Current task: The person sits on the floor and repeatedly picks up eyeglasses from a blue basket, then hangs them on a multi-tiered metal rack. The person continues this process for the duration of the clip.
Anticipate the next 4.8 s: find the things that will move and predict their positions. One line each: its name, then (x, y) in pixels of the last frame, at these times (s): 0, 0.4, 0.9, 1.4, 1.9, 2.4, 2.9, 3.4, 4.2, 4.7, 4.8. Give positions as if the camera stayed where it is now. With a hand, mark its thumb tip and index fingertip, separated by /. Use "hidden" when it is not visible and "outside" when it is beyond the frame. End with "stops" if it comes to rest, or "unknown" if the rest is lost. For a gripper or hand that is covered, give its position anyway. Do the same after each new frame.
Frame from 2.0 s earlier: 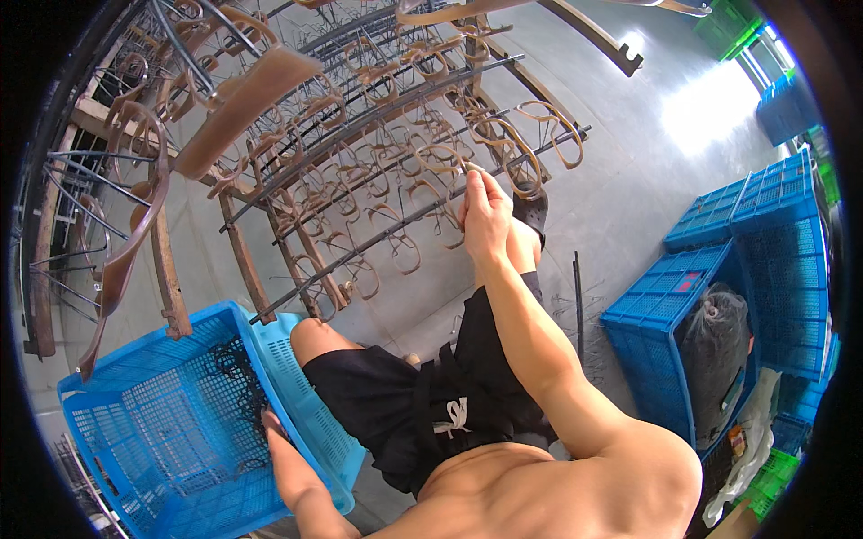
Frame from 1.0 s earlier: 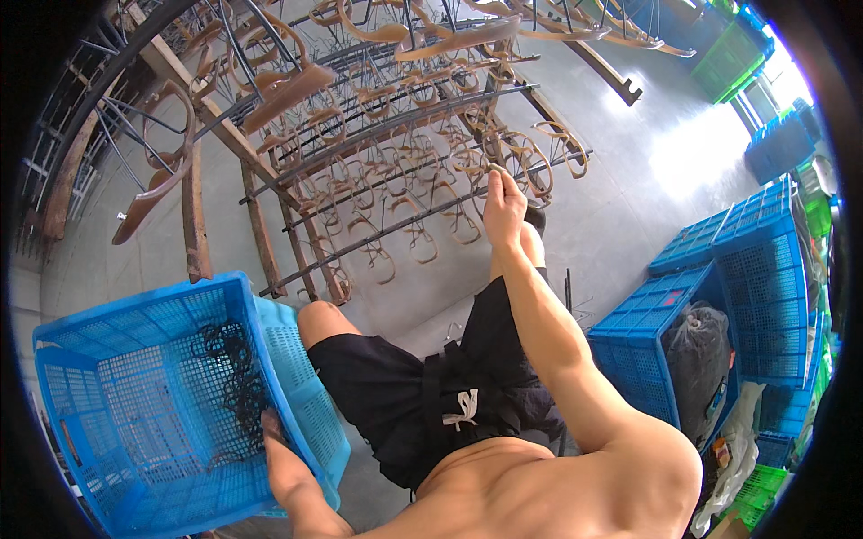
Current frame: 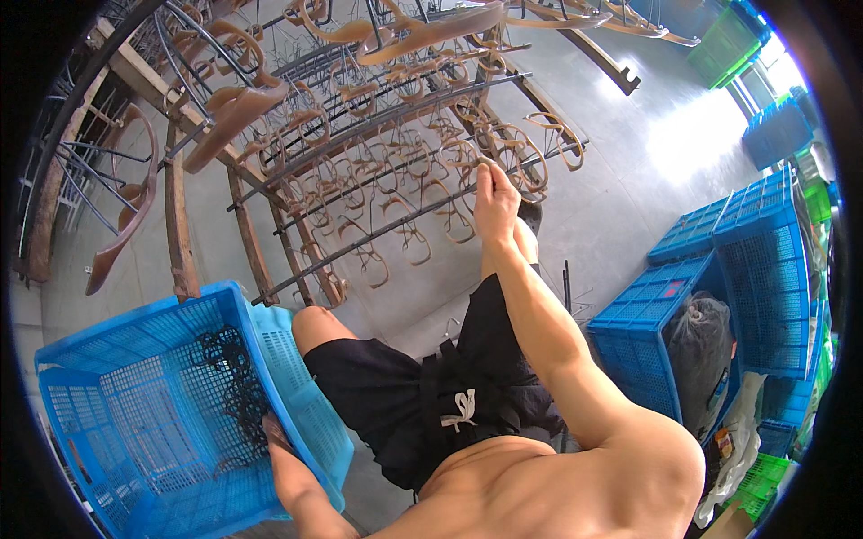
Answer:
brown eyeglass frame: (468, 164) (470, 165) (477, 160) (483, 175) stops
brown eyeglass frame: hidden hidden hidden hidden (212, 369) (256, 396) (409, 204) (423, 186) (408, 190) (421, 202) (421, 202)
brown eyeglass frame: hidden hidden hidden hidden hidden (234, 416) (241, 388) (330, 377) (345, 358) (363, 324) (369, 322)
left hand: (276, 407)/(274, 410) (274, 407)/(273, 410) (271, 395)/(269, 395) (253, 351)/(251, 364) (229, 371)/(237, 369) (255, 421)/(245, 408) (231, 411)/(230, 405) (301, 377)/(304, 369) (307, 366)/(314, 362) (313, 325)/(327, 322) (323, 317)/(338, 319)
right hand: (483, 169)/(481, 166) (489, 165)/(488, 159) (495, 158)/(489, 158) (468, 228)/(481, 199) (325, 354)/(324, 347) (255, 372)/(261, 392) (430, 223)/(421, 223) (446, 191)/(434, 188) (418, 201)/(418, 190) (426, 222)/(442, 198) (407, 270)/(413, 237)

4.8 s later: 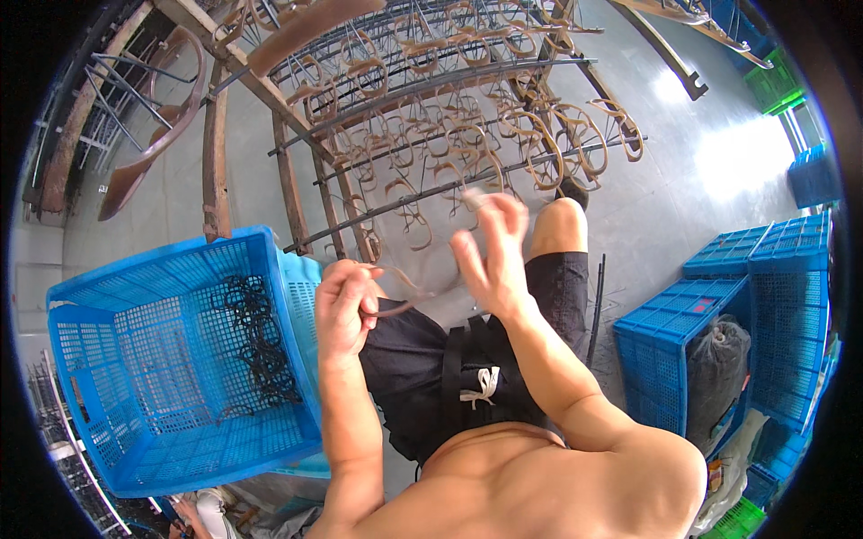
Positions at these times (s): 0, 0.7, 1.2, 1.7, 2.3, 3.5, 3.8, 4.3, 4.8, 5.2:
brown eyeglass frame: (409, 283) (432, 176) (425, 180) (430, 174) (429, 174) (428, 186) stops
brown eyeglass frame: hidden hidden hidden (252, 337) (241, 311) (344, 207) (343, 200) (335, 213) (343, 238) (346, 239)
left hand: (360, 271)/(376, 276) (284, 284)/(282, 278) (283, 359)/(264, 362) (252, 335)/(255, 348) (246, 312)/(254, 313) (356, 221)/(360, 217) (354, 222)/(355, 219) (342, 224)/(349, 226) (360, 215)/(366, 223) (360, 197)/(368, 205)
right hand: (456, 235)/(467, 202) (451, 192)/(452, 179) (446, 178)/(439, 172) (445, 175)/(443, 165) (433, 178)/(436, 166) (387, 209)/(385, 193) (380, 209)/(379, 193) (364, 215)/(368, 195) (384, 203)/(383, 201) (406, 212)/(404, 218)

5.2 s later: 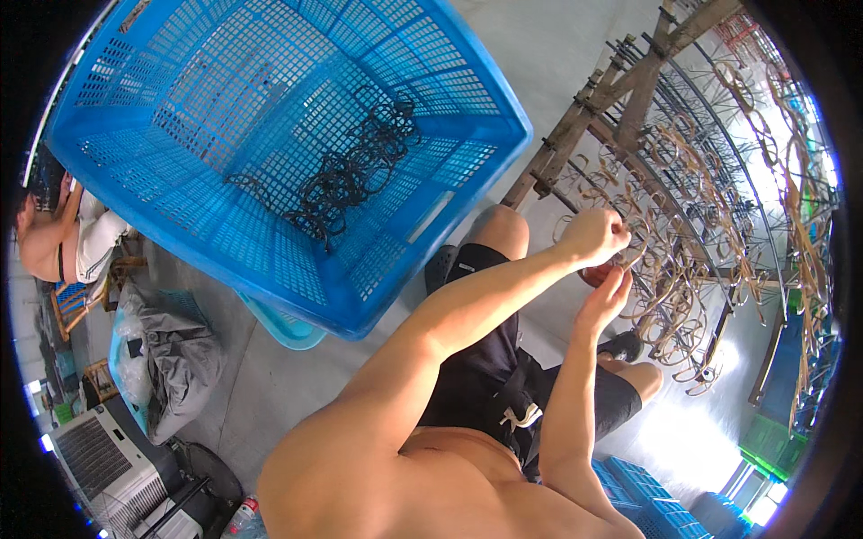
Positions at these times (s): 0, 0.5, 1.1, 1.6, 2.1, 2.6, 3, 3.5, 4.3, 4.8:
brown eyeglass frame: (620, 256) (603, 247) (603, 247) hidden hidden hidden hidden hidden hidden hidden
dark metal rod with prongs: (636, 276) (636, 276) (644, 289) (649, 307) (687, 290) (703, 223) (719, 240) (714, 257) (704, 284) (704, 284)
dark metal rod with prongs: hidden hidden hidden hidden hidden (561, 445) (561, 445) (518, 443) (530, 434) (550, 456)
left hand: (626, 231)/(612, 234) (374, 176)/(370, 178) (536, 192)/(544, 179) (557, 205)/(570, 194) (624, 143)/(640, 128) (614, 94)/(613, 68) (565, 33)/(549, 28) (610, 353)/(599, 354) (550, 267)/(549, 256) (558, 298)/(561, 289)
right hand: (620, 269)/(607, 264) (552, 302)/(552, 300) (684, 399)/(698, 394) (704, 400)/(710, 395) (722, 417)/(727, 414) (758, 349)/(764, 340) (758, 421)/(765, 418) (502, 450)/(498, 451) (504, 453)/(493, 463) (528, 482)/(522, 493)

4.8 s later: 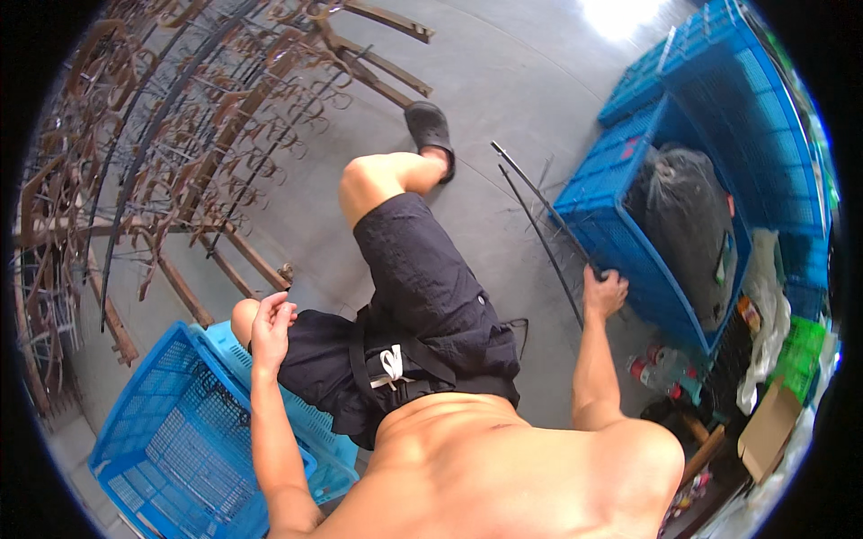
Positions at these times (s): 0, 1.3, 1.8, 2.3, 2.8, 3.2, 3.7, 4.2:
dark metal rod with prongs: (564, 226) (318, 181) (301, 179) (314, 165) stops
brown eyeglass frame: hidden hidden hidden hidden hidden (198, 404) (259, 294) (384, 48)
brown eyeglass frame: hidden hidden hidden hidden hidden (207, 410) (293, 336) (390, 323)
brown eyeglass frame: hidden hidden hidden hidden hidden hidden (315, 376) (372, 305)
left hand: (288, 305)/(287, 293) (228, 311)/(239, 305) (217, 280)/(229, 274) (239, 393)/(237, 407) (262, 397)/(263, 391) (224, 410)/(222, 408) (292, 351)/(293, 334) (381, 323)/(375, 305)
right hand: (586, 269)/(601, 276) (325, 177)/(322, 145) (301, 172)/(297, 154) (370, 207)/(349, 188) (286, 333)/(269, 320) (214, 413)/(206, 395) (291, 287)/(289, 283) (414, 41)/(408, 44)

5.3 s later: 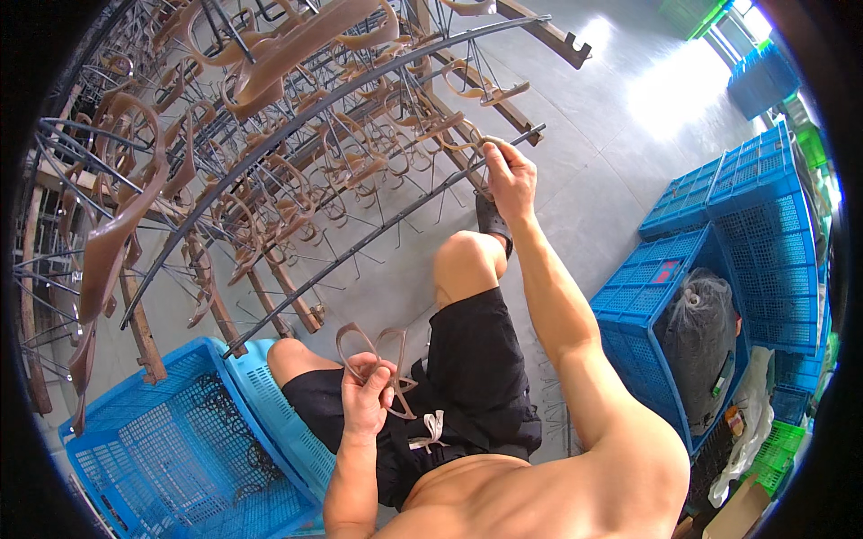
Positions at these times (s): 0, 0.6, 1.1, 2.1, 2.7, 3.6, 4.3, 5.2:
brown eyeglass frame: (392, 371) (396, 351) (396, 306) (436, 167) (442, 169) (450, 174) stops
brown eyeglass frame: (359, 354) (354, 337) (347, 308) (382, 314) (370, 320) (395, 202) (392, 189) (381, 203)
left hand: (382, 370)/(374, 355) (381, 355)/(369, 329) (381, 323)/(367, 318) (386, 337)/(386, 333) (371, 342)/(375, 337) (243, 414)/(238, 426) (264, 424)/(262, 434) (196, 433)/(196, 420)
right hand: (489, 148)/(483, 143) (494, 143)/(490, 138) (459, 252)/(464, 227) (458, 159)/(445, 159) (448, 170)/(448, 162) (414, 204)/(406, 201) (411, 193)/(403, 192) (389, 201)/(390, 195)

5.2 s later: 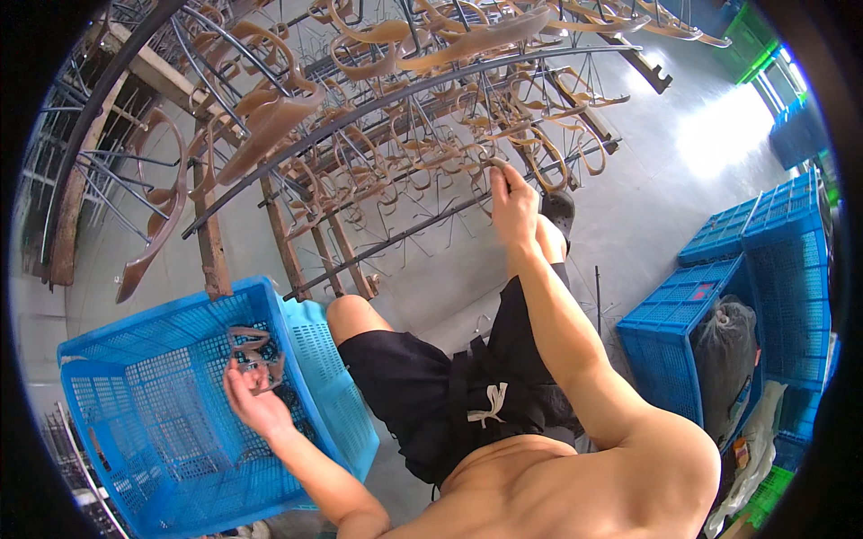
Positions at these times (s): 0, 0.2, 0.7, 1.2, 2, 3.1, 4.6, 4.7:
brown eyeglass frame: (254, 346) (372, 356) (405, 310) (439, 272) (438, 196) (433, 200) (448, 202) (448, 202)
brown eyeglass frame: (263, 373) (343, 375) (339, 334) (386, 351) (370, 360) (374, 347) (393, 222) (399, 220)
left hand: (232, 375)/(233, 361) (312, 370)/(311, 355) (394, 345)/(393, 329) (395, 367)/(376, 347) (342, 363)/(341, 348) (336, 344)/(348, 342) (308, 417)/(296, 411) (303, 410)/(292, 408)
right hand: (494, 172)/(493, 169) (498, 174)/(501, 167) (461, 279)/(470, 272) (464, 279)/(457, 260) (458, 189)/(451, 188) (440, 193)/(437, 191) (400, 205)/(398, 212) (406, 204)/(401, 210)

